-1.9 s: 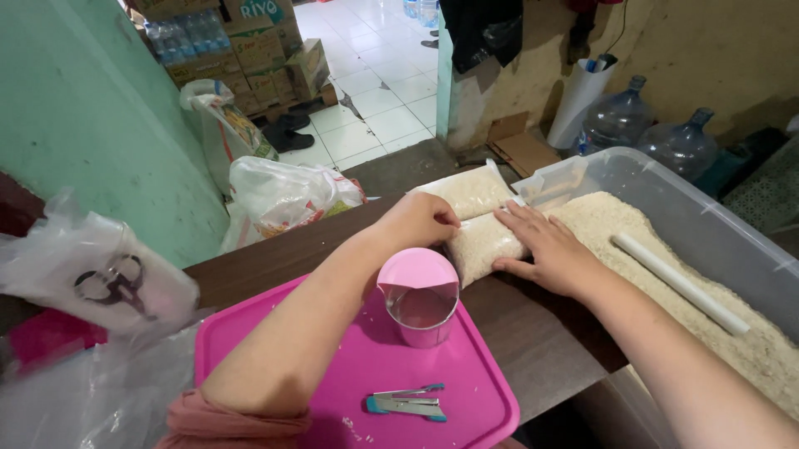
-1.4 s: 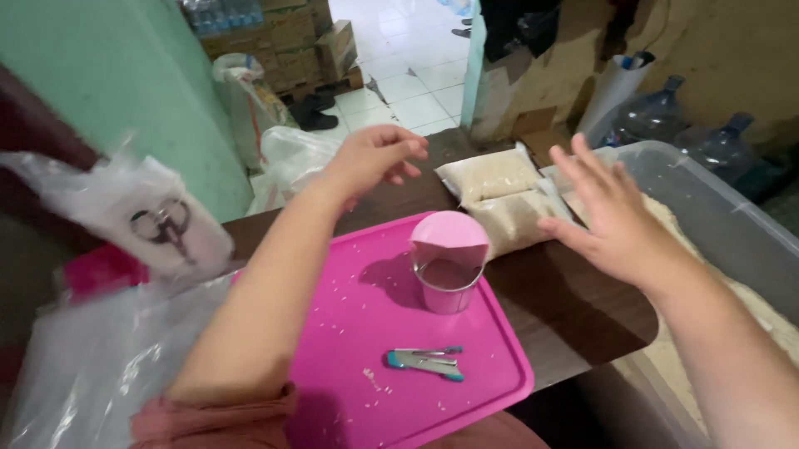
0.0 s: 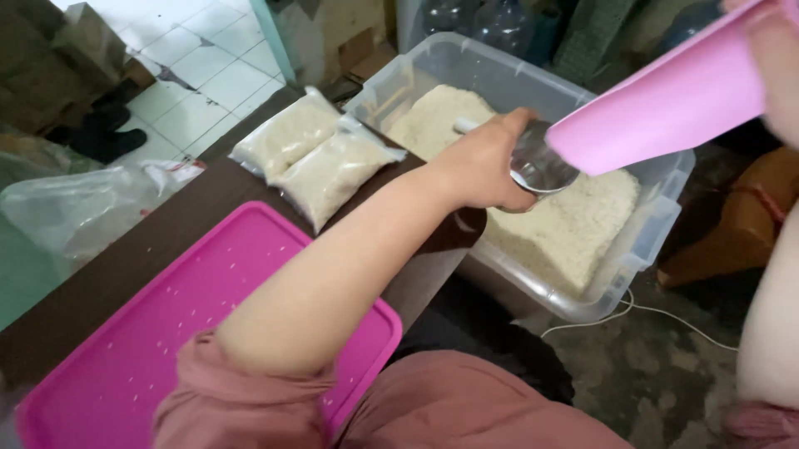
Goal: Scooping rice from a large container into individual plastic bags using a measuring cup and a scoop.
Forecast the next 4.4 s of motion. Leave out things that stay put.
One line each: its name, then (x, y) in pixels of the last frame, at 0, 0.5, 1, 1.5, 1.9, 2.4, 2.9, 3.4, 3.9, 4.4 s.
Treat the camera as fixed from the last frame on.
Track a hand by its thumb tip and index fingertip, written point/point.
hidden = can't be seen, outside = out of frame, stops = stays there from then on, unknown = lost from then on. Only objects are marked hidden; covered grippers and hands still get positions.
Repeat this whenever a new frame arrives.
metal measuring cup: (541, 160) (510, 191) (514, 203) (513, 202) (511, 200) (511, 214) (508, 209) (508, 207) (507, 212) (509, 205)
pink plastic scoop: (668, 102) (544, 167) (548, 174) (559, 208) (580, 209) (559, 159) (557, 159) (565, 209) (561, 169) (572, 121)
left hand: (531, 204)/(541, 119) (492, 209)/(501, 155) (497, 182)/(507, 158) (477, 175)/(484, 175) (465, 183)/(478, 180) (471, 181)/(481, 181) (475, 182)/(484, 179) (478, 179)/(481, 179) (476, 183)/(485, 179) (471, 184)/(483, 174)
right hand: (721, 41)/(688, 28) (526, 145)/(531, 122) (519, 133)/(541, 137) (523, 172)/(522, 182) (541, 152)/(559, 157) (575, 82)/(583, 99) (548, 107)/(563, 115) (522, 154)/(534, 165) (567, 96)/(562, 113) (602, 68)/(610, 70)

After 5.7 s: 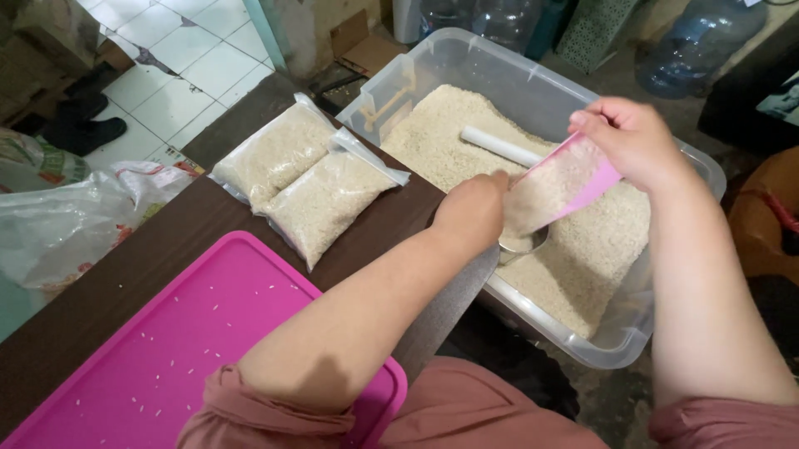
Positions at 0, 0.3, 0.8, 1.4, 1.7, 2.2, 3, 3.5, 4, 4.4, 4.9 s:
metal measuring cup: (522, 237) (518, 229) (516, 238) (514, 238) (516, 243) (515, 236) (514, 230) (513, 214) (522, 215) stops
pink plastic scoop: (562, 181) (576, 156) (564, 216) (604, 206) (574, 184) (572, 167) (577, 230) stops
white leveling pipe: (514, 152) (514, 152) (514, 152) (514, 152) (514, 152) (514, 152) (514, 152) (514, 152) (514, 152) (514, 156) (512, 114)
left hand: (484, 210)/(498, 196) (480, 208)/(497, 184) (492, 208)/(506, 206) (477, 213)/(498, 205) (480, 209)/(493, 204) (478, 205)/(499, 186) (487, 203)/(493, 183) (490, 196)/(495, 169) (503, 210)/(493, 206) (500, 210)/(493, 201) (500, 212)/(495, 210)
right hand: (576, 119)/(574, 130) (605, 96)/(615, 97) (522, 189)/(532, 196) (595, 147)/(595, 156) (593, 117)/(591, 126) (593, 105)/(602, 117) (514, 270)/(507, 206) (522, 256)/(517, 184) (519, 217)/(516, 165) (528, 177)/(535, 164) (536, 147)/(541, 120)

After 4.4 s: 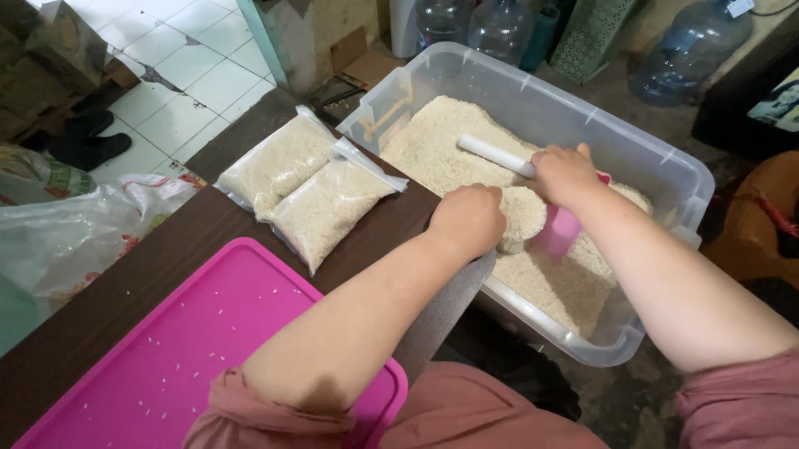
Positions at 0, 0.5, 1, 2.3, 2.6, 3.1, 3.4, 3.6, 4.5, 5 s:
metal measuring cup: (521, 217) (523, 217) (517, 217) (522, 217) (522, 217) (526, 217) (522, 221) (524, 223) (558, 181) (505, 216)
pink plastic scoop: (563, 228) (563, 228) (563, 228) (563, 228) (563, 228) (563, 228) (563, 228) (575, 221) (627, 212) (582, 236)
white leveling pipe: (509, 161) (504, 119) (563, 229) (559, 210) (536, 164) (505, 167) (504, 167) (505, 170) (505, 170) hidden
left hand: (496, 213)/(489, 204) (496, 214)/(492, 212) (477, 180)/(483, 169) (501, 179)/(493, 155) (502, 183)/(495, 157) (529, 244)/(519, 176) (524, 255)/(515, 188) (519, 254)/(512, 199) (574, 234)/(537, 137) (518, 284)/(466, 190)
right hand: (523, 181)/(530, 169) (529, 151)/(532, 125) (600, 240)/(588, 226) (597, 217)/(580, 204) (558, 176)/(550, 162) (557, 216)/(528, 191) (561, 206)/(530, 190) (551, 184)/(550, 164) (664, 179)/(640, 146) (635, 188)/(613, 155)

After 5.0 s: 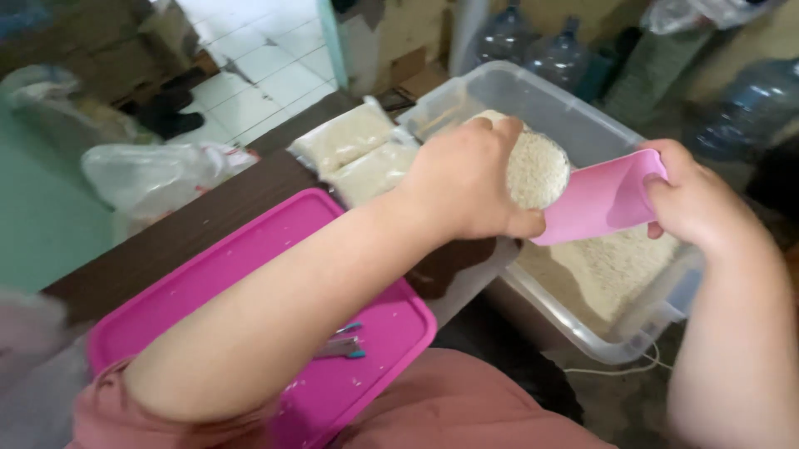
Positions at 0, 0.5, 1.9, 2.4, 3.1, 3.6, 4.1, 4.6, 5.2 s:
metal measuring cup: (534, 173) (279, 260) (233, 336) stops
pink plastic scoop: (597, 198) (355, 225) (316, 304) stops
empty clear plastic bag: hidden hidden outside outside outside outside outside outside (141, 244)
left hand: (536, 227)/(505, 150) (285, 312)/(247, 247) outside/(35, 434) outside outside outside outside outside outside
right hand: (653, 182)/(639, 155) (405, 173)/(402, 166) outside/(112, 437) outside outside outside outside (123, 274)/(118, 262) (254, 143)/(254, 140)

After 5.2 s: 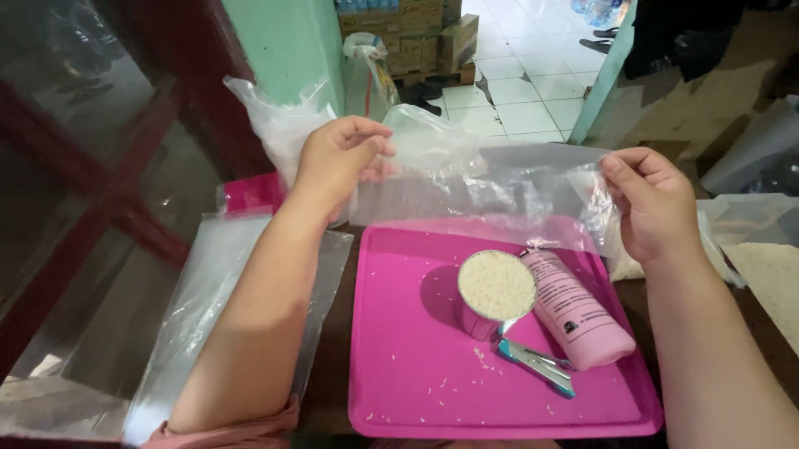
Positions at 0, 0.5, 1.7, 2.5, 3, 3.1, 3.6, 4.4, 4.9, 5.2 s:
empty clear plastic bag: (487, 193) (468, 200) (502, 224) (435, 215) (503, 243) (511, 229) (479, 199) (502, 223) (513, 227) (503, 224)
left hand: (382, 143)/(388, 136) (392, 147)/(388, 154) (487, 251)/(478, 240) (483, 256)/(518, 224) (490, 229)/(494, 208) (501, 270)/(503, 215) (506, 249)/(490, 261) (463, 225)/(480, 192) (509, 269)/(517, 202) (488, 239)/(492, 224)
right hand: (606, 164)/(609, 162) (558, 189)/(567, 164) (521, 260)/(540, 270) (514, 249)/(520, 244) (551, 260)/(554, 271) (560, 260)/(565, 273) (524, 257)/(536, 234) (549, 253)/(552, 254) (573, 227)/(571, 242) (539, 261)/(527, 221)

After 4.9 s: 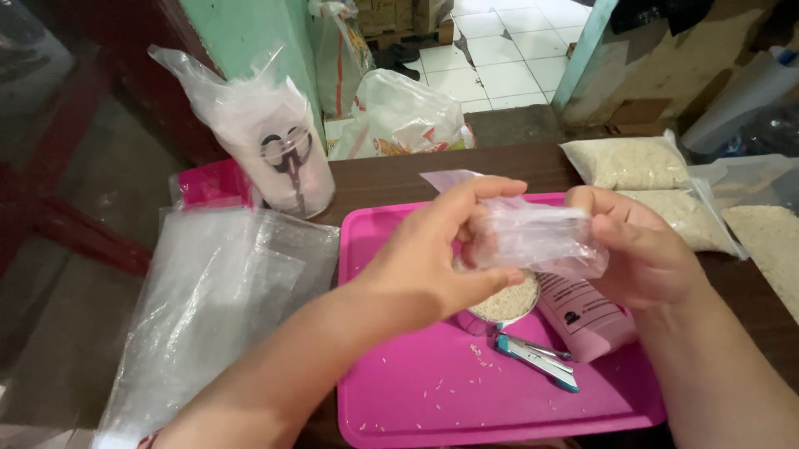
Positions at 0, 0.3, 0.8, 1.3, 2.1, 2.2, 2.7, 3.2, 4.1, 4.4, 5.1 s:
empty clear plastic bag: (524, 231) (512, 228) (504, 237) (499, 204) (523, 237) (530, 244) (526, 231) (526, 263) (520, 443) (509, 422) (473, 341)
left hand: (519, 280)/(526, 197) (494, 244)/(496, 224) (505, 290)/(484, 274) (486, 272)/(517, 229) (495, 249)/(503, 220) (498, 250)/(518, 211) (490, 244)/(488, 249) (504, 298)/(495, 283) outside/(564, 289) outside/(532, 295) (492, 411)/(477, 225)
right hand: (594, 225)/(588, 240) (553, 266)/(535, 215) (541, 248)/(528, 235) (549, 232)/(546, 218) (545, 253)/(568, 256) (549, 254)/(565, 261) (543, 258)/(526, 254) (529, 282)/(528, 275) (525, 416)/(530, 427) outside/(516, 443) (637, 368)/(550, 305)

